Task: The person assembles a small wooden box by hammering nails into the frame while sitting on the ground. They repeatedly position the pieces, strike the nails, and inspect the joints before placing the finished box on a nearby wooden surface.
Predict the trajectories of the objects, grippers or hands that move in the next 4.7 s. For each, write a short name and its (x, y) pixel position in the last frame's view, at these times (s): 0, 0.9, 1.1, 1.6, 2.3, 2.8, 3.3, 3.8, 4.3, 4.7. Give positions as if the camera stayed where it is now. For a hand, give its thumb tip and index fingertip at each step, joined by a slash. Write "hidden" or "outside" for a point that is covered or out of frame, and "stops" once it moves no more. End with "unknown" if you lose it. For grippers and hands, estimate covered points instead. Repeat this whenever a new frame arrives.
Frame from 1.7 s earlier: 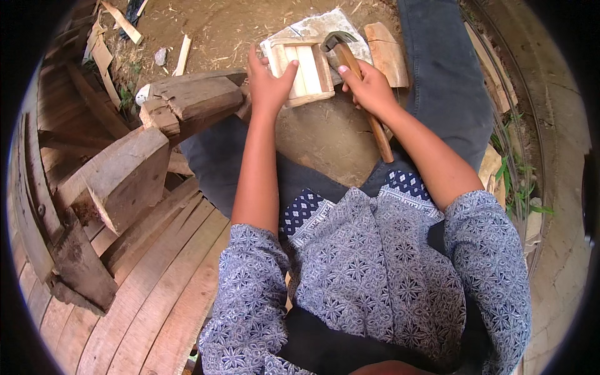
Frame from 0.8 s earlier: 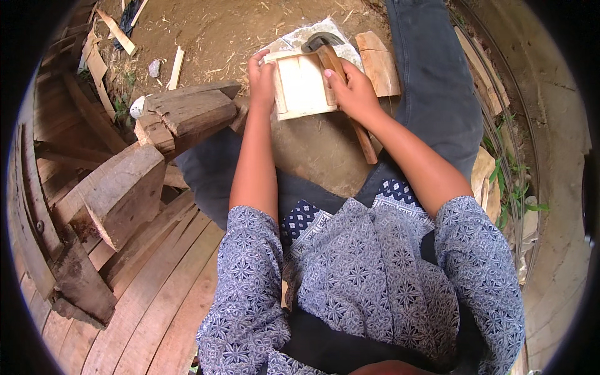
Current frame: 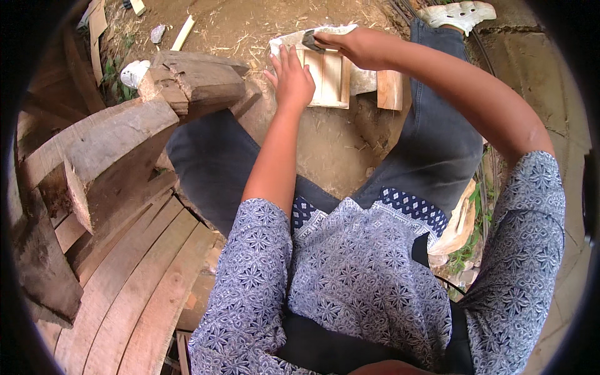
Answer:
claw hammer with wooden handle: (349, 43) (353, 37) (330, 21) (320, 15) (357, 34) (345, 25) (340, 16) (367, 45) (359, 27) (352, 25)
right hand: (339, 48)/(319, 35) (344, 44)/(318, 33) (321, 30)/(294, 15) (315, 24)/(292, 6) (345, 40)/(318, 25) (334, 30)/(316, 8) (325, 19)/(325, 9) (355, 44)/(350, 33) (346, 30)/(339, 17) (340, 28)/(330, 16)

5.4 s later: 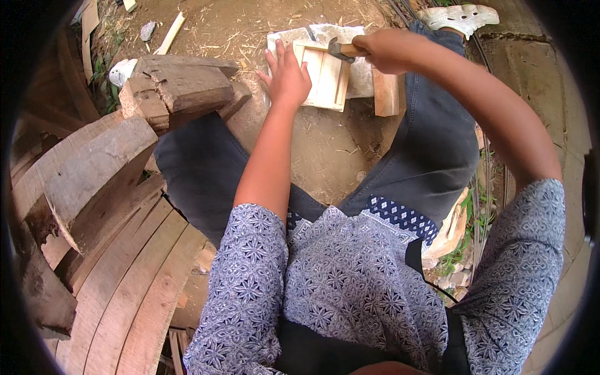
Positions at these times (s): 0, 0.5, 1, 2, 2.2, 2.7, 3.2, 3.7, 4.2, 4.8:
small wooden box: (320, 76) (338, 77) (367, 110) (287, 79) (290, 79) (288, 80) (299, 76) (300, 71) (306, 70) (308, 71)
claw hammer with wooden handle: (372, 52) (408, 77) (419, 86) (347, 96) (341, 80) (343, 73) (349, 77) (344, 13) (323, 13) (359, 29)
left hand: (303, 64)/(288, 45) (321, 91)/(311, 55) (348, 140)/(360, 96) (276, 41)/(269, 44) (282, 42)/(273, 44) (279, 41)/(271, 43) (271, 47)/(281, 48) (290, 53)/(266, 35) (287, 50)/(271, 35) (291, 50)/(275, 33)
right hand: (364, 55)/(362, 47) (395, 49)/(388, 52) (401, 71)/(396, 49) (338, 72)/(335, 67) (337, 59)/(329, 50) (339, 50)/(327, 44) (341, 53)/(333, 46) (319, 15)/outside (313, 21)/(300, 5) (335, 26)/(332, 20)

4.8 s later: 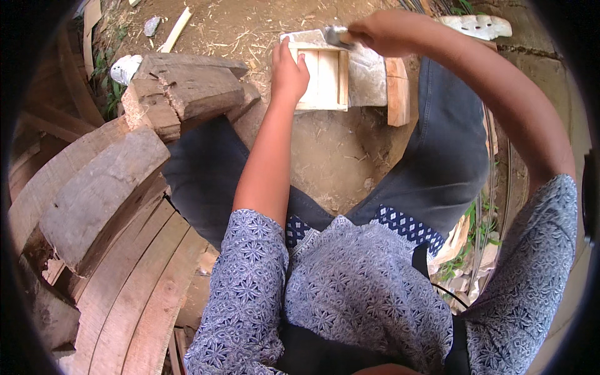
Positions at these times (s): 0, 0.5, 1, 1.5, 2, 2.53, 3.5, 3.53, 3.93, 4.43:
small wooden box: (318, 77) (314, 77) (318, 75) (317, 77) (314, 76) (350, 95) (321, 97) (318, 95) (301, 55) (304, 66)
claw hammer with wooden handle: (373, 37) (331, 18) (362, 40) (366, 28) (396, 31) (424, 87) (389, 93) (392, 95) (405, 125) (457, 77)
left hand: (301, 55)/(284, 37) (298, 56)/(281, 39) (303, 55)/(285, 37) (300, 56)/(280, 38) (295, 57)/(277, 40) (333, 111)/(335, 78) (322, 123)/(314, 85) (320, 118)/(309, 83) (306, 74)/(288, 52) (312, 92)/(295, 59)
right hand: (349, 34)/(345, 27) (313, 24)/(302, 3) (344, 41)/(339, 28) (353, 36)/(348, 27) (382, 34)/(380, 23) (416, 50)/(409, 50) (377, 64)/(372, 54) (380, 65)/(375, 54) (395, 101)/(393, 80) (433, 69)/(442, 39)

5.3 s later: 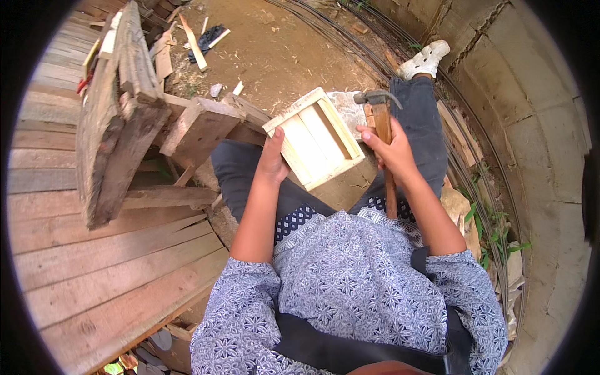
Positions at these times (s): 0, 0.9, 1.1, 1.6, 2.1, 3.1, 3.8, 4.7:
small wooden box: (314, 138) (378, 187) (370, 214) (326, 163) (319, 121) (310, 125) stops
claw hammer with wooden handle: (384, 145) (421, 181) (425, 188) (389, 168) (372, 126) (369, 132) (375, 142) (370, 144)
left hand: (276, 125)/(296, 116) (342, 214)/(334, 170) (325, 220)/(344, 208) (309, 177)/(327, 159) (312, 145)/(308, 120) (335, 138)/(324, 113) (62, 96)/(63, 94) (75, 110)/(76, 107)
right hand: (363, 132)/(371, 122) (427, 166)/(418, 138) (441, 177)/(423, 144) (372, 145)/(380, 132) (365, 97)/(365, 102) (372, 100)/(366, 103) (374, 108)/(370, 112) (368, 113)/(366, 118)

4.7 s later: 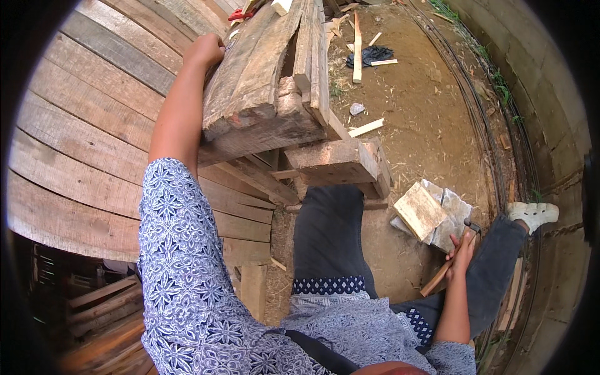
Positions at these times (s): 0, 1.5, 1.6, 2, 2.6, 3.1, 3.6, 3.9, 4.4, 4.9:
small wooden box: (420, 211) (420, 211) (420, 211) (423, 209) (420, 203) (425, 200) stops
right hand: (468, 232)/(464, 233) (479, 232)/(471, 233) (479, 231)/(471, 231) (484, 230)/(475, 231) (482, 229)/(473, 226) (477, 227)/(468, 228) (471, 229)/(463, 230) (475, 228)/(467, 228) (481, 230)/(473, 230) (475, 231)/(467, 233)

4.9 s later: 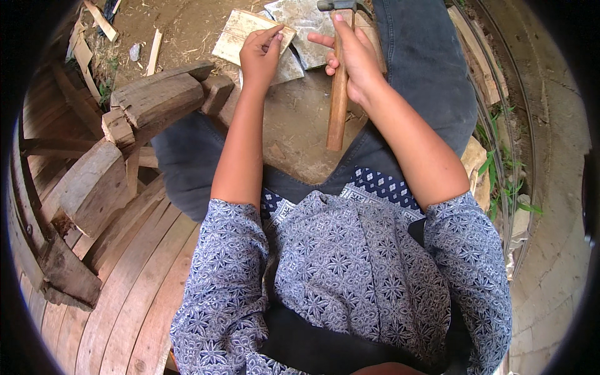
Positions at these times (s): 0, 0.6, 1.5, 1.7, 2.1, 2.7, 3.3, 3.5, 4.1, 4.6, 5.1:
small wooden box: (253, 41) (253, 41) (253, 41) (253, 41) (254, 39) (248, 51) (229, 51) (248, 51) (260, 34) (258, 41) (262, 41)
small metal nail: (282, 30) (282, 28) (301, 32) (308, 40) hidden hidden hidden hidden hidden hidden (296, 42)
left hand: (281, 37)/(283, 25) (283, 34)/(281, 28) (297, 34)/(296, 30) (304, 37)/(305, 32) (287, 51)/(285, 24) (257, 68)/(228, 50) (225, 68)/(214, 52) (209, 74)/(228, 47) (273, 64)/(262, 33) (282, 63)/(266, 40) (292, 46)/(290, 42)
right hand: (335, 17)/(331, 27) (333, 21)/(328, 29) (315, 40)/(327, 39) (308, 45)/(323, 39) (322, 35)/(334, 28) (329, 29)/(341, 23) (328, 26)/(341, 14) (328, 27)/(340, 15) (329, 29)/(340, 23) (315, 34)/(334, 29) (302, 47)/(319, 34)

